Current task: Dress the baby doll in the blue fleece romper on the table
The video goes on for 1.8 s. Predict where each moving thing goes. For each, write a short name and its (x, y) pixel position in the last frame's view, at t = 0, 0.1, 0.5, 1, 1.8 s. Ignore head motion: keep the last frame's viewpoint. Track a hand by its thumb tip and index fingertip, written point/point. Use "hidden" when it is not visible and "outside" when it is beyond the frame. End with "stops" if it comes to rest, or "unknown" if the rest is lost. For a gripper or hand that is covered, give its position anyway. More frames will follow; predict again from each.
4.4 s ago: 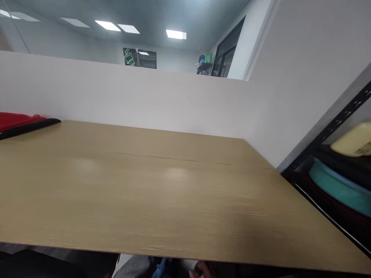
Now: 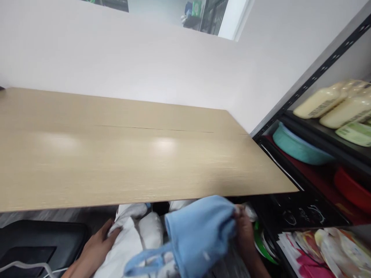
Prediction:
baby doll in white clothes: (130, 251) (133, 250) (137, 249) stops
blue fleece romper: (198, 234) (188, 236) (192, 221) (196, 208) (196, 208)
right hand: (234, 210)/(224, 218) (214, 213)/(214, 217) unknown

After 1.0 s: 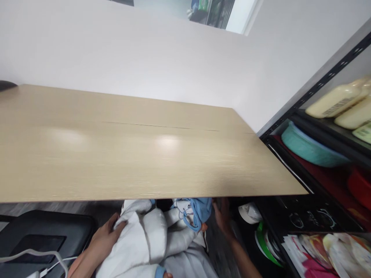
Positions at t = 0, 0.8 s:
right hand: (215, 199)/(214, 193) (186, 195)/(190, 189)

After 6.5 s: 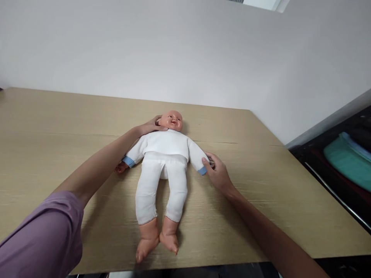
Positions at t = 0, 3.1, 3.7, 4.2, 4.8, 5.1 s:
left hand: (169, 129)/(170, 120) outside outside unknown

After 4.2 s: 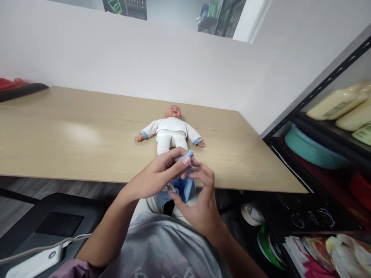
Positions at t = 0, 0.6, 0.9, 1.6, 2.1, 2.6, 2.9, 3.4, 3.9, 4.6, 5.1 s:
blue fleece romper: (180, 185) (202, 186) (197, 182) (186, 186) (174, 178) (174, 178) (174, 175) (172, 188) (173, 183) (174, 180) (173, 167)
left hand: (193, 160)/(194, 169) (183, 208)/(190, 180) (185, 189)/(188, 187) (171, 188)/(179, 175) (163, 178)/(174, 161) (174, 159)/(175, 146) (167, 172)/(174, 162) (162, 176)/(172, 177) (169, 175)/(166, 181) (161, 173)/(164, 166) (160, 163)/(163, 151)
right hand: (176, 194)/(189, 175) (204, 130)/(198, 146) (207, 152)/(198, 146) unknown

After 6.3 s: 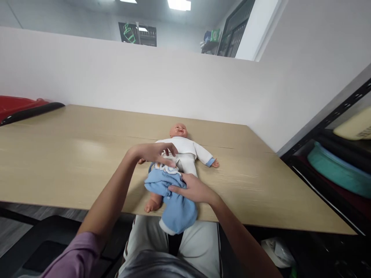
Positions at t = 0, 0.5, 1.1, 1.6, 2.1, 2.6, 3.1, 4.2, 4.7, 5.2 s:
blue fleece romper: (172, 195) (179, 202) (183, 203) (178, 211) (183, 210) (180, 211) (185, 199) (188, 182) (188, 180) (182, 176)
left hand: (175, 167)/(176, 158) (181, 195)/(185, 184) (182, 192)/(192, 180) (183, 190)/(188, 193) (185, 193)/(194, 191) (183, 192)/(200, 179) (187, 178)/(194, 180) (186, 166)/(179, 166) (189, 177)/(185, 164) (182, 161)/(183, 153)
right hand: (169, 188)/(168, 184) (188, 205)/(188, 193) (193, 214)/(191, 198) (183, 223)/(185, 216) (204, 210)/(204, 210) (194, 216)/(195, 206) (201, 187)/(198, 192) (193, 174)/(193, 169) (192, 159)/(194, 159) (191, 172)/(186, 166)

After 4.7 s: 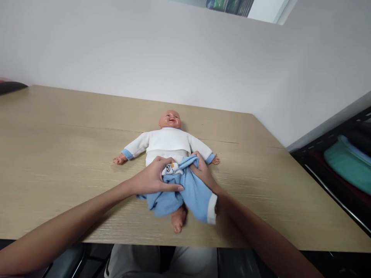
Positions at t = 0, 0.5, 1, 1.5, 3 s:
blue fleece romper: (181, 192) (173, 187) (174, 180) (176, 177) (174, 152)
left hand: (182, 192)/(178, 169) (173, 169)/(176, 155) (178, 170)/(176, 156) (178, 167)/(176, 154) (158, 134)/(157, 137)
right hand: (187, 161)/(190, 162) (186, 182)/(179, 172) (184, 159)/(185, 158) (188, 156)/(186, 156) (187, 134)/(187, 136)

